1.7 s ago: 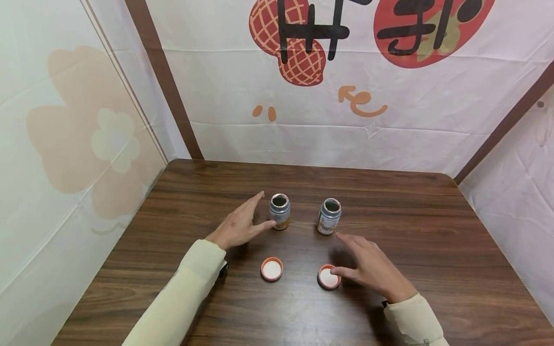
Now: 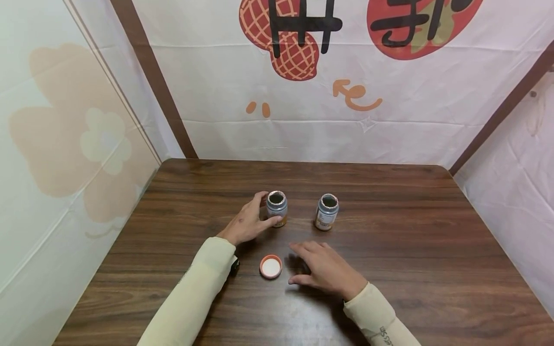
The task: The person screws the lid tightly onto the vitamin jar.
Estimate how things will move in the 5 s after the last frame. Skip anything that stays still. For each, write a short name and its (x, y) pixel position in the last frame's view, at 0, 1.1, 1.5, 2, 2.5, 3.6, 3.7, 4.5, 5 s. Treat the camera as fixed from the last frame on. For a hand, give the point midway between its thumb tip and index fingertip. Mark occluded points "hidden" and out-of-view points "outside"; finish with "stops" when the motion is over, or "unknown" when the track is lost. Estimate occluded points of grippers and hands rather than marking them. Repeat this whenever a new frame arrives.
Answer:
gray vitamin jar: (277, 209) (277, 208) (276, 208) (276, 207) hidden (274, 210) (274, 210) (273, 214) (271, 218)
gray lid with orange and white inside: (271, 266) (271, 266) (271, 266) (271, 266) (270, 267) (269, 266) (269, 266) (275, 260) (279, 255)
right hand: (277, 263) (263, 266) (261, 268) (260, 269) (260, 268) (261, 270) (261, 270) (266, 263) (270, 262)

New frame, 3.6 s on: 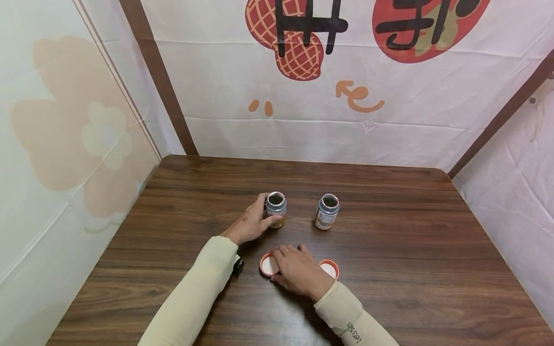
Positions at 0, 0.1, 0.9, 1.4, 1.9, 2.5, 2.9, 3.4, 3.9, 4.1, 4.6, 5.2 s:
gray vitamin jar: (275, 209) (275, 209) (274, 213) (272, 217) (271, 219) (270, 222) (268, 225) (268, 227) (269, 229) (269, 229) (269, 231) (267, 234)
gray lid with orange and white inside: (269, 264) (269, 264) (276, 258) (280, 254) (285, 249) (288, 246) (289, 243) (290, 240) (292, 239) (292, 238) (290, 235) (286, 233)
left hand: (266, 206) (266, 206) (264, 211) (262, 216) (262, 217) (260, 221) (259, 224) (261, 228) (262, 229) (262, 230) (262, 233) (263, 235)
right hand: (261, 268) (262, 268) (267, 261) (271, 260) (275, 252) (278, 252) (278, 248) (275, 238) (280, 239) (279, 238) (276, 235) (272, 233)

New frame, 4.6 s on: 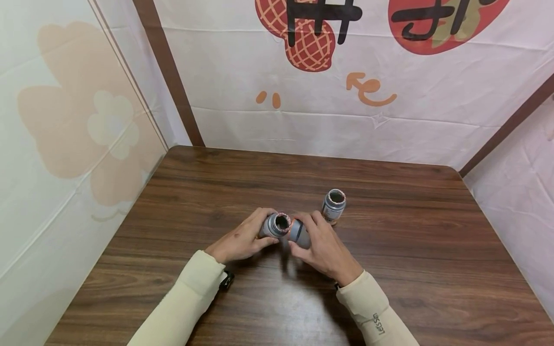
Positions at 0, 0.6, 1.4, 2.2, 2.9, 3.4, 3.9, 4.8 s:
gray lid with orange and white inside: (295, 231) (292, 229) (287, 229) stops

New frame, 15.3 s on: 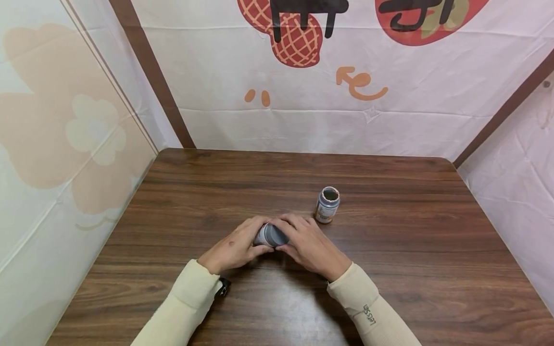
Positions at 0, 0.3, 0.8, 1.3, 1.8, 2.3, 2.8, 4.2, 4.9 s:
gray vitamin jar: (261, 236) (262, 236) (262, 235) (262, 236) (260, 236) (260, 235) (260, 232) (251, 221) (247, 213)
gray lid with orange and white inside: (275, 235) (277, 234) (277, 233) (277, 233) (275, 233) (269, 228) (262, 220) (250, 206) (246, 200)
left hand: (263, 237) (264, 236) (264, 236) (264, 236) (262, 236) (257, 234) (251, 228) (239, 214) (235, 207)
right hand: (261, 235) (263, 235) (263, 233) (264, 233) (262, 234) (263, 231) (261, 231) (250, 225) (245, 218)

